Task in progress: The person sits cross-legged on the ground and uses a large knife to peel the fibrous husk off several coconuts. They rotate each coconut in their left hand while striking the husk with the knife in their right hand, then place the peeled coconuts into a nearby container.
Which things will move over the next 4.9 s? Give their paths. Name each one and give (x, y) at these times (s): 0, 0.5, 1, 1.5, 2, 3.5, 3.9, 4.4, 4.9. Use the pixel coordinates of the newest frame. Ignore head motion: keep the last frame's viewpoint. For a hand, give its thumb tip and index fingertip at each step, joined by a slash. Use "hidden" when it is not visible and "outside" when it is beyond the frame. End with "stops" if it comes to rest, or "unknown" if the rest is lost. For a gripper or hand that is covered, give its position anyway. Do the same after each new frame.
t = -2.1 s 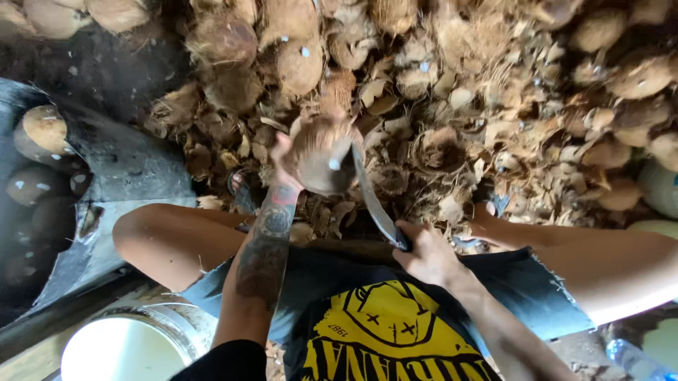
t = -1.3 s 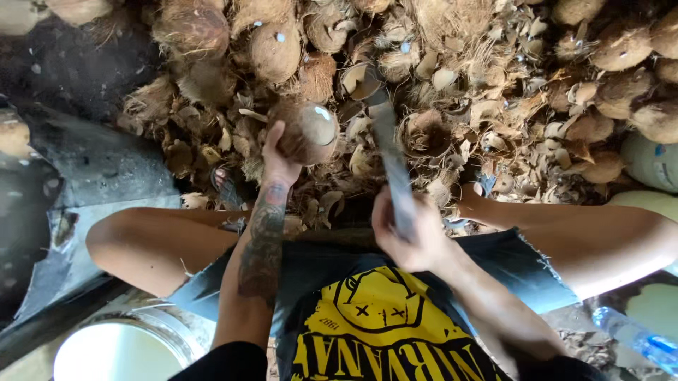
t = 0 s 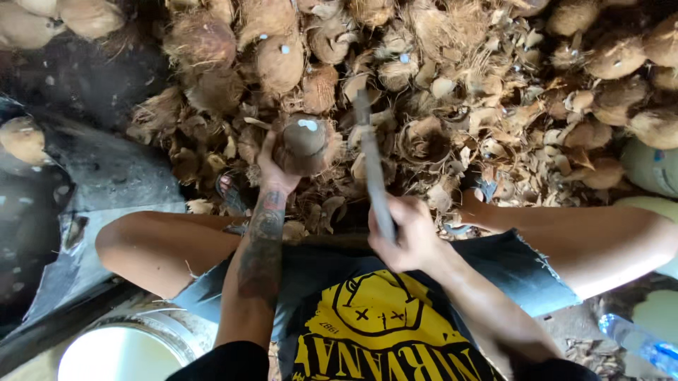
curved knife with black handle: (374, 175) (359, 167) (343, 172) (519, 355) (559, 290) (333, 184) (347, 195) (365, 189) (354, 182)
partly shelled brown coconut: (303, 145) (302, 147) (300, 143) (308, 148) (302, 139) (305, 142) (311, 151) (321, 160) (308, 155)
left hand: (270, 132)/(288, 129) (269, 140)/(285, 128) (269, 146)/(283, 132) (304, 139)/(281, 130) (289, 134)/(277, 131) (277, 136)/(296, 117) (288, 130)/(307, 136) (307, 142)/(309, 152) (296, 122)/(294, 138)
right hand: (375, 237)/(373, 232) (368, 231)/(375, 233) (359, 240)/(372, 250) (381, 253)/(384, 267) (364, 230)/(367, 238) (365, 233)/(365, 227) (374, 260)/(382, 261) (374, 237)/(377, 234) (376, 227)/(384, 237)

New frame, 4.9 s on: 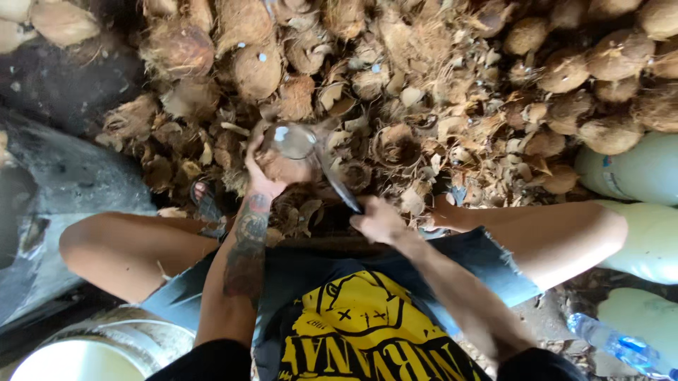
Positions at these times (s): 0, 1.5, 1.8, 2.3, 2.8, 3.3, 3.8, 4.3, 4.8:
curved knife with black handle: (335, 180) (372, 168) (336, 179) (492, 331) (429, 194) (341, 166) (337, 175) (331, 185) (476, 143)
partly shelled brown coconut: (289, 152) (293, 146) (291, 153) (292, 148) (290, 155) (277, 151) (287, 153) (290, 159) (304, 166)
left hand: (278, 117)/(276, 137) (267, 136)/(277, 141) (279, 127)/(279, 143) (270, 142)/(280, 139) (265, 144)/(278, 142) (246, 139)/(263, 138) (258, 140)/(281, 136) (265, 139)/(276, 143) (270, 148)/(295, 133)
right hand: (355, 224)/(363, 234) (360, 229)/(364, 233) (350, 230)/(354, 237) (363, 232)/(362, 237) (361, 234)/(364, 238) (352, 227)/(360, 228) (353, 232)/(358, 236) (344, 233)/(352, 241) (392, 227)/(397, 239)

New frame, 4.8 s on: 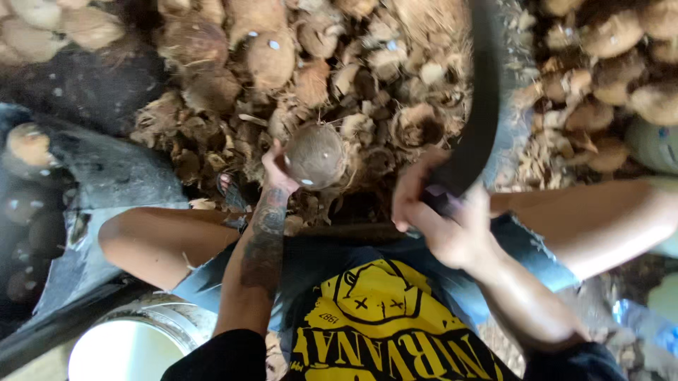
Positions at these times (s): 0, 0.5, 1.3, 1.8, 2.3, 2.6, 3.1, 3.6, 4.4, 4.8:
curved knife with black handle: (482, 122) (352, 178) (419, 151) (352, 184) (347, 160) (383, 125) (345, 148) (349, 177) (382, 138) (336, 166)
partly shelled brown coconut: (315, 156) (303, 148) (304, 151) (302, 151) (295, 143) (301, 147) (292, 126) (304, 144) stops
left hand: (280, 139)/(305, 122) (275, 132)/(288, 128) (282, 126)/(291, 138) (272, 130)/(285, 127) (267, 121)/(281, 123) (280, 118)/(276, 125) (256, 120)/(270, 118) (285, 129)/(291, 121) (267, 125)/(284, 129) (278, 124)/(288, 124)
right hand: (395, 215)/(400, 228) (360, 221)/(371, 241) (375, 214)/(370, 215) (360, 236)/(360, 239) (358, 213)/(361, 215) (367, 196)/(366, 214) (369, 207)/(374, 214) (358, 216)/(370, 226) (366, 199)/(367, 208) (354, 220)/(358, 218)

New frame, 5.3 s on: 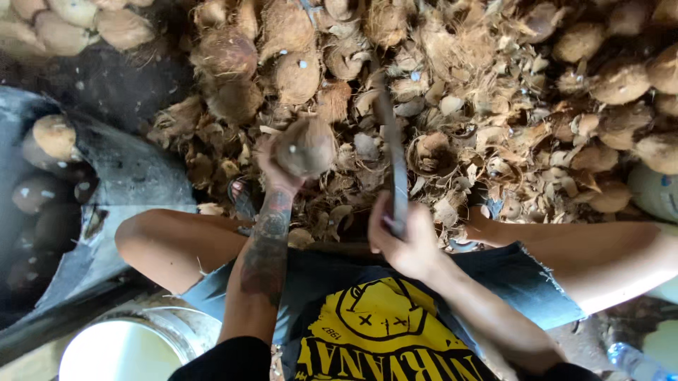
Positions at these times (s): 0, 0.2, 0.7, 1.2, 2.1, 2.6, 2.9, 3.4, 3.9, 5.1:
curved knife with black handle: (395, 159) (412, 272) (503, 281) (442, 191) (359, 180) (358, 185) (394, 182) (365, 173) (359, 193) (359, 213)
partly shelled brown coconut: (305, 148) (312, 151) (320, 171) (322, 161) (322, 156) (315, 157) (322, 165) (317, 158) (321, 166) (312, 156)
left hand: (271, 134)/(288, 131) (281, 138)/(299, 144) (297, 149)/(312, 152) (293, 144)/(313, 145) (303, 140)/(305, 138) (291, 141)/(301, 146) (293, 149)/(312, 150) (286, 143)/(295, 136) (304, 148)/(311, 142) (288, 134)/(300, 138)
right hand: (370, 236)/(372, 247) (370, 248)/(375, 228) (388, 244)/(405, 252) (392, 241)/(397, 246) (369, 232)/(374, 236) (380, 230)/(381, 239) (379, 230)/(384, 243) (379, 233)/(389, 250) (371, 248)/(378, 248) (371, 241)/(374, 231)

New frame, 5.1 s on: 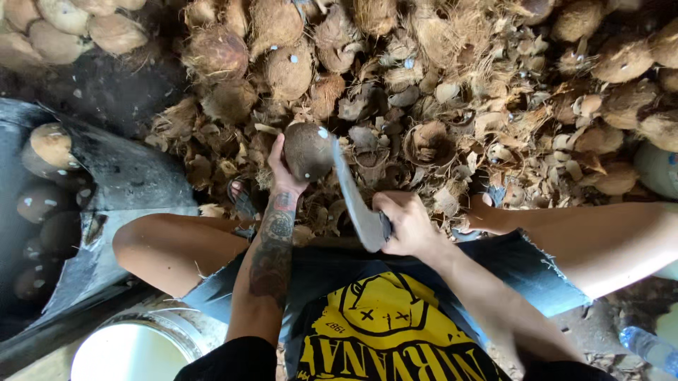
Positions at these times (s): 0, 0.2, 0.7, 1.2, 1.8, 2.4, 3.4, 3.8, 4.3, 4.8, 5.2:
curved knife with black handle: (357, 206) (375, 173) (352, 170) (381, 166) (383, 138) (366, 177) (366, 177) (366, 177) (366, 177) (389, 144) (396, 155)
partly shelled brown coconut: (308, 151) (305, 141) (313, 146) (317, 149) (325, 151) (221, 127) (14, 228) stops
left hand: (283, 130)/(297, 134) (267, 122)/(285, 119) (284, 135)/(299, 136) (284, 135)/(301, 133) (304, 135)/(314, 134) (97, 199)/(96, 165) (66, 261)/(79, 271) (78, 262)/(94, 267) (73, 254)/(83, 260) (178, 56)/(176, 75) (229, 27)/(186, 52)
right hand: (370, 234)/(373, 224) (382, 219)/(389, 219) (376, 223)/(381, 217) (376, 204)/(382, 219) (391, 173)/(400, 156) (213, 103)/(211, 107) outside (11, 220)/outside (349, 144)/(363, 154) (393, 187)/(412, 188) (407, 204)/(421, 183)

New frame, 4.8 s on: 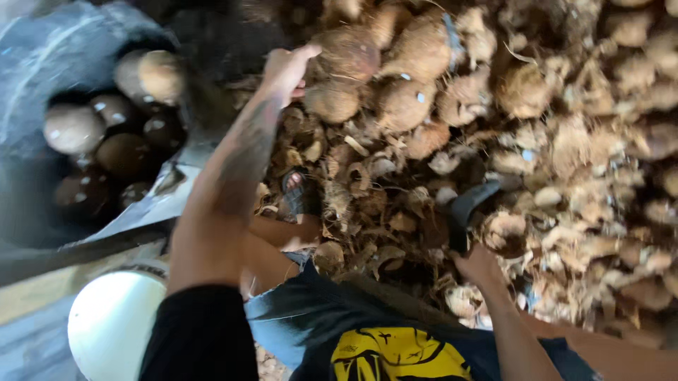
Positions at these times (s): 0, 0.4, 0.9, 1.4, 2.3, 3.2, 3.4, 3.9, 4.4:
curved knife with black handle: (463, 212) (457, 219) (468, 215) outside (476, 254) outside outside (622, 293) (510, 289)
reddish-brown fibrous coconut: (345, 53) (344, 54) (364, 52) (388, 176) (406, 205) (409, 230) (410, 215) (415, 232) (392, 216)
left hand: (321, 48)/(304, 59) (375, 36)/(318, 35) (372, 52)/(342, 18) (380, 161)/(381, 160) (393, 192)/(400, 190) (406, 222)/(407, 180) (418, 214)/(407, 186) (421, 227)/(420, 202) (385, 175)/(408, 179)
right hand: (447, 254)/(463, 262) (446, 270)/(467, 256) (451, 259)/(461, 249) (505, 326)/(516, 337) (444, 272)/(442, 288) (618, 315)/(643, 321) (590, 291)/(644, 287) (537, 292)/(545, 270) (451, 324)/(462, 332)

